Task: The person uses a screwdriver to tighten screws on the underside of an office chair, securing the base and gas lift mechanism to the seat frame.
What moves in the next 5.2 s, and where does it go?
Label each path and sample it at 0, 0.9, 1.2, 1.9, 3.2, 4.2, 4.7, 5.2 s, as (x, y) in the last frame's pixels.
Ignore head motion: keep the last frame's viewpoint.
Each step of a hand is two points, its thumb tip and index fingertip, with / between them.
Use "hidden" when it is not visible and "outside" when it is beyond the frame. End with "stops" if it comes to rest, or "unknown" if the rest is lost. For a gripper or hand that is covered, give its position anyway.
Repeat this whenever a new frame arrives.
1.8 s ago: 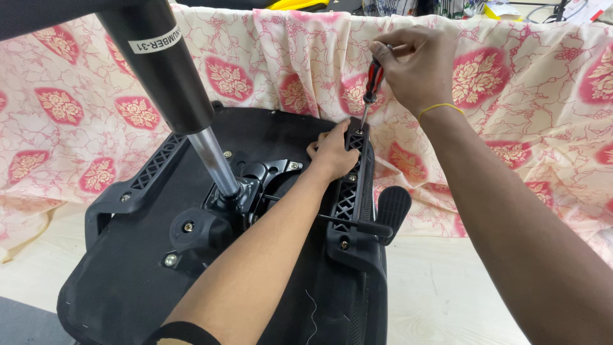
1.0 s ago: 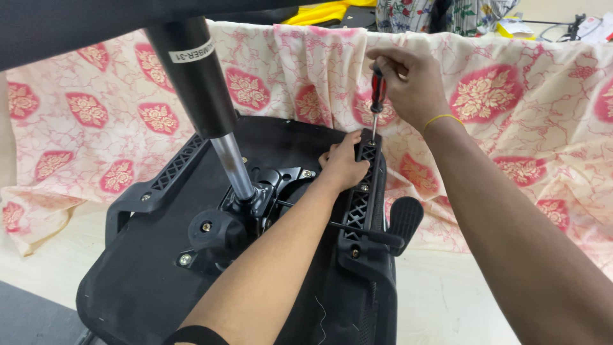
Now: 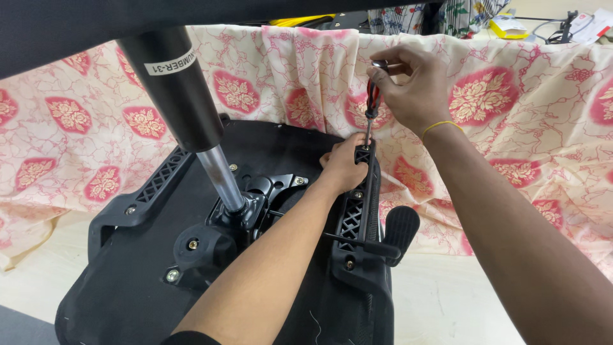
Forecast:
red and black screwdriver: (373, 105) (382, 109) (376, 107) (383, 109) (388, 107) (382, 106) (382, 105) (396, 120)
right hand: (373, 71)/(375, 60) (386, 81)/(389, 64) (378, 80)/(378, 63) (388, 82)/(390, 63) (396, 73)/(398, 53) (384, 74)/(390, 68) (386, 74)/(384, 62) (405, 101)/(418, 73)

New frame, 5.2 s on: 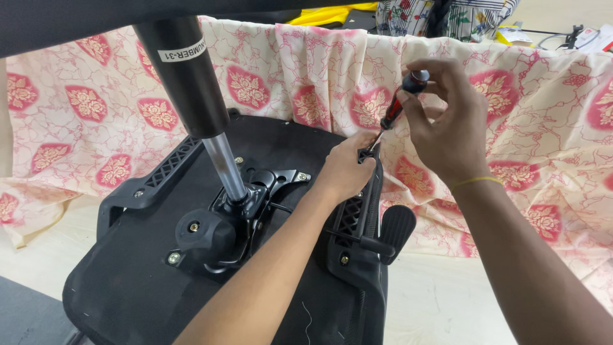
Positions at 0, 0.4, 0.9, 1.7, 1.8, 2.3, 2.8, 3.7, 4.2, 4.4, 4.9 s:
red and black screwdriver: (394, 113) (369, 200) (338, 262) (269, 260) (265, 264) (261, 264) (256, 267) (231, 272) (240, 267) (226, 275) (225, 273)
silver bolt: hidden (253, 295) (253, 295) (256, 292) (257, 291) (254, 294) (250, 295) (230, 311) (230, 311) (230, 311) (223, 313)
left hand: (372, 157)/(377, 131) (355, 239)/(354, 229) (331, 302)/(329, 290) (268, 290)/(267, 281) (269, 290)/(266, 280) (266, 290)/(267, 280) (265, 291)/(267, 281) (237, 291)/(248, 267) (227, 257)/(238, 220) (199, 249)/(195, 229) (229, 255)/(186, 220)
right hand: (403, 94)/(415, 67) (375, 169)/(392, 147) (334, 236)/(348, 206) (275, 246)/(278, 212) (273, 247)/(277, 211) (270, 247)/(273, 212) (261, 251)/(266, 215) (240, 245)/(236, 219) (239, 251)/(233, 227) (229, 252)/(223, 227) (228, 254)/(225, 228)

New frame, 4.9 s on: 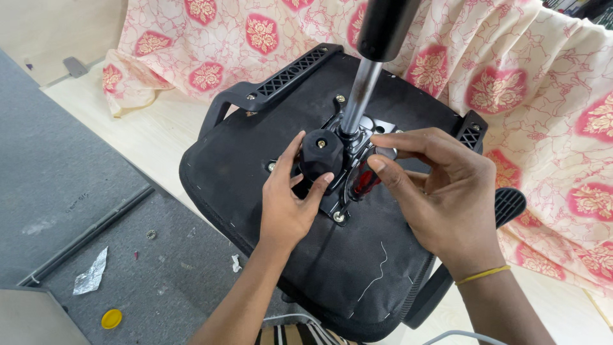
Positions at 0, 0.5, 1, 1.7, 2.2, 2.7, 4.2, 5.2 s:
red and black screwdriver: (365, 179) (367, 178) (360, 178) (365, 181) (362, 184) (365, 181) (361, 211) (376, 184)
right hand: (375, 163)/(377, 139) (386, 162)/(382, 140) (382, 162)/(366, 145) (380, 163)/(373, 139) (372, 166)/(366, 143) (391, 160)/(368, 145) (376, 208)/(373, 176) (400, 171)/(404, 134)

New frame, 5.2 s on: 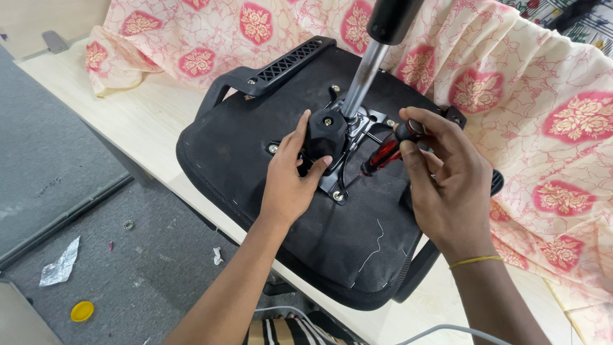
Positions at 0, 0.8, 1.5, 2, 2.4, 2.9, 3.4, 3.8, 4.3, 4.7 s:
red and black screwdriver: (380, 157) (368, 157) (363, 162) (361, 157) (370, 150) (374, 151) (366, 156) (370, 157) (377, 157) (373, 150)
left hand: (332, 160)/(306, 110) (332, 161)/(305, 110) (336, 157)/(306, 111) (332, 160)/(307, 115) (333, 159)/(307, 113) (332, 158)/(307, 113) (334, 159)/(308, 113) (331, 156)/(306, 103) (368, 153)/(391, 132) (384, 158)/(399, 134)
right hand: (403, 145)/(407, 113) (379, 136)/(394, 117) (367, 145)/(389, 132) (360, 145)/(377, 127) (390, 139)/(380, 116) (393, 130)/(385, 117) (378, 138)/(370, 117) (370, 139)/(374, 121) (383, 142)/(402, 120) (389, 136)/(399, 121)

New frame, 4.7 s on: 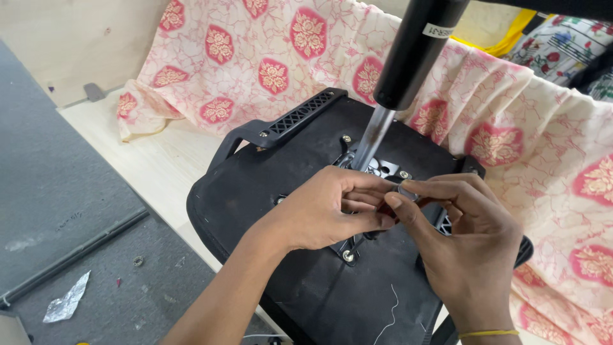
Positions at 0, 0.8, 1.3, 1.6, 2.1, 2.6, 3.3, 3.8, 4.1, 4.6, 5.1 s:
red and black screwdriver: (381, 213) (388, 215) (391, 210) (388, 204) (389, 206) (395, 201) (383, 201) (383, 201) (378, 196) (380, 196) (390, 204)
silver bolt: (349, 255) (362, 249) (380, 255) (374, 251) (375, 245) (378, 240) (376, 241) stops
left hand: (392, 223)/(409, 196) (399, 219)/(409, 199) (404, 217)/(389, 198) (391, 217)/(377, 176) (388, 221)/(398, 193) (407, 216)/(398, 170) (405, 221)/(377, 178) (388, 214)/(363, 192) (390, 211)/(390, 182) (391, 212)/(394, 175) (396, 218)/(401, 182)
right hand: (397, 200)/(408, 185) (398, 208)/(408, 187) (400, 198)/(399, 186) (408, 192)/(394, 175) (400, 193)/(395, 171) (393, 198)/(390, 173) (384, 205)/(403, 175) (386, 197)/(375, 170) (393, 191)/(378, 163) (397, 188)/(400, 157) (405, 199)/(405, 172)

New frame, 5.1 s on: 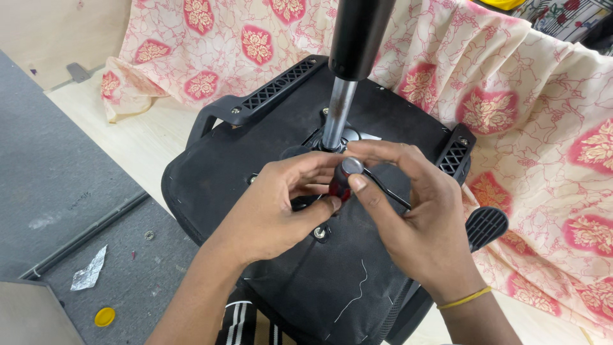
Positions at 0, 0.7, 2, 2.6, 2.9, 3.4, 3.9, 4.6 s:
red and black screwdriver: (340, 190) (341, 192) (381, 184) (380, 185) (376, 186) (379, 185) (381, 174) (383, 185)
left hand: (344, 205)/(355, 165) (313, 210)/(331, 189) (318, 234)/(319, 231) (325, 233)/(315, 232) (319, 236)/(323, 231) (319, 237)/(325, 232) (322, 238)/(318, 237) (320, 236)/(324, 230)
right hand: (354, 184)/(356, 154) (358, 184)/(352, 155) (412, 160)/(431, 126) (408, 162)/(428, 131) (404, 161)/(421, 131) (407, 161)/(421, 137) (411, 153)/(426, 131) (416, 161)/(429, 139)

